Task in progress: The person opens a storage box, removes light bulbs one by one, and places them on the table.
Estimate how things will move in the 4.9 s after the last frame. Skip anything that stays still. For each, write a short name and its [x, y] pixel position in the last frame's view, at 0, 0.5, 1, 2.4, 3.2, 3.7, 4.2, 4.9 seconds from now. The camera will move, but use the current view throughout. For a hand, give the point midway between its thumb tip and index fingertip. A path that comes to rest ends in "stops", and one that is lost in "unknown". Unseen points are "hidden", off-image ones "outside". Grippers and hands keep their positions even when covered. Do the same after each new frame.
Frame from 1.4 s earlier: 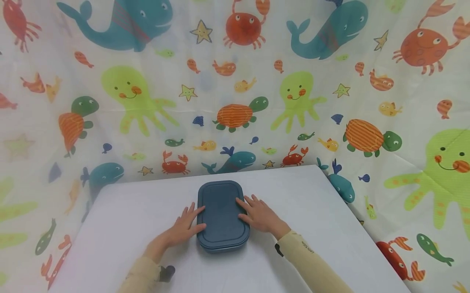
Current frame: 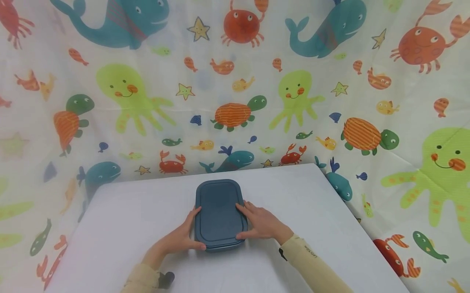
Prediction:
dark blue box lid: [220, 212] [221, 213] [221, 213] [210, 210] [178, 215] [163, 224] [156, 231] [154, 234]
left hand: [199, 227] [199, 227] [199, 228] [187, 227] [154, 236] [140, 247] [130, 257] [128, 260]
right hand: [233, 221] [234, 226] [233, 226] [223, 225] [191, 233] [177, 241] [171, 248] [169, 252]

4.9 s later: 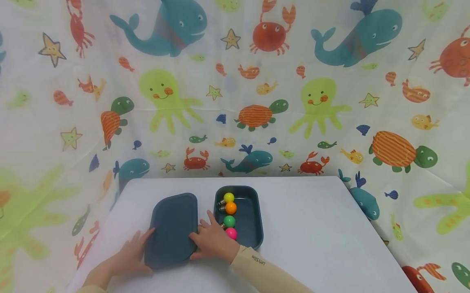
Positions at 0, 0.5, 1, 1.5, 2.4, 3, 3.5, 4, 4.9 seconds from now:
left hand: [148, 252] [148, 253] [148, 254] [150, 249] [171, 233] [203, 227] [212, 227] stops
right hand: [186, 250] [188, 252] [190, 254] [190, 252] [196, 228] [222, 209] [231, 204] [233, 201] [234, 196]

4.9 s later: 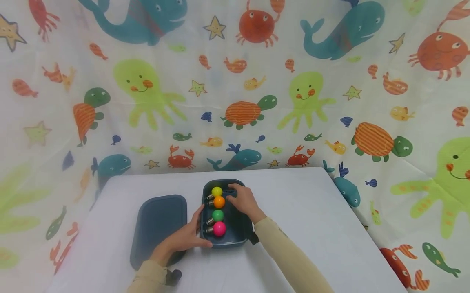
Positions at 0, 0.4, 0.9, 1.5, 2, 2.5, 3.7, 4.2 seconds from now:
orange light bulb: [218, 203] [218, 203] [218, 203] [219, 204] [219, 204] [225, 199] [273, 189] [275, 193]
right hand: [223, 193] [224, 193] [219, 195] [217, 201] [217, 201] [222, 197] [273, 188] [276, 192]

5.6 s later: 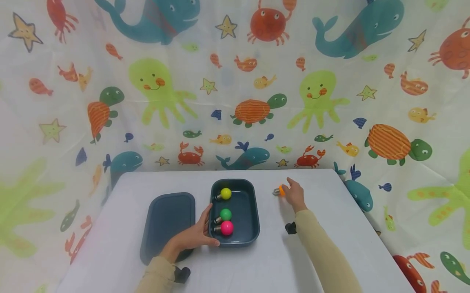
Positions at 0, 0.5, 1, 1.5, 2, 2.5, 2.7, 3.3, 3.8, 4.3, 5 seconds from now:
yellow light bulb: [225, 194] [225, 194] [225, 194] [225, 194] [225, 194] [225, 194] [225, 194] [224, 192] [223, 192] [223, 192] [232, 188]
right hand: [282, 183] [259, 174] [243, 175] [234, 179] [231, 184] [230, 186] [229, 187] [226, 189] [224, 190] [222, 192] [231, 188]

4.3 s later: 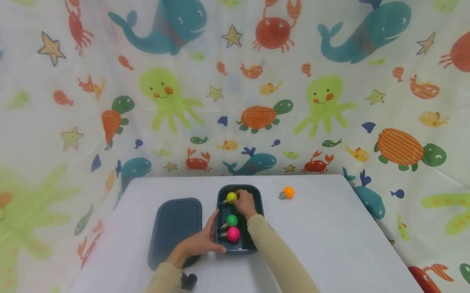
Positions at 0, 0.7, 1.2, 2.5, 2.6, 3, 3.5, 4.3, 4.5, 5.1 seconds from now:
yellow light bulb: [231, 198] [239, 194] [259, 188] [296, 202] [295, 202] stops
right hand: [229, 198] [238, 194] [259, 187] [297, 203] [296, 204] [294, 205] [296, 200] [279, 188] [272, 189] [253, 194]

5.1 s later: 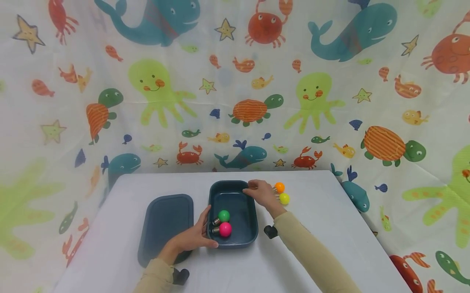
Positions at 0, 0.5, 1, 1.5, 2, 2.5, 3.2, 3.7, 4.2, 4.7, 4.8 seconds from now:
green light bulb: [222, 216] [222, 216] [222, 216] [222, 216] [222, 216] [222, 216] [221, 217] [231, 204] [250, 197] [267, 200] [270, 201]
right hand: [242, 187] [230, 192] [223, 194] [217, 198] [216, 205] [217, 210] [217, 217] [227, 205] [247, 197] [264, 199] [268, 200]

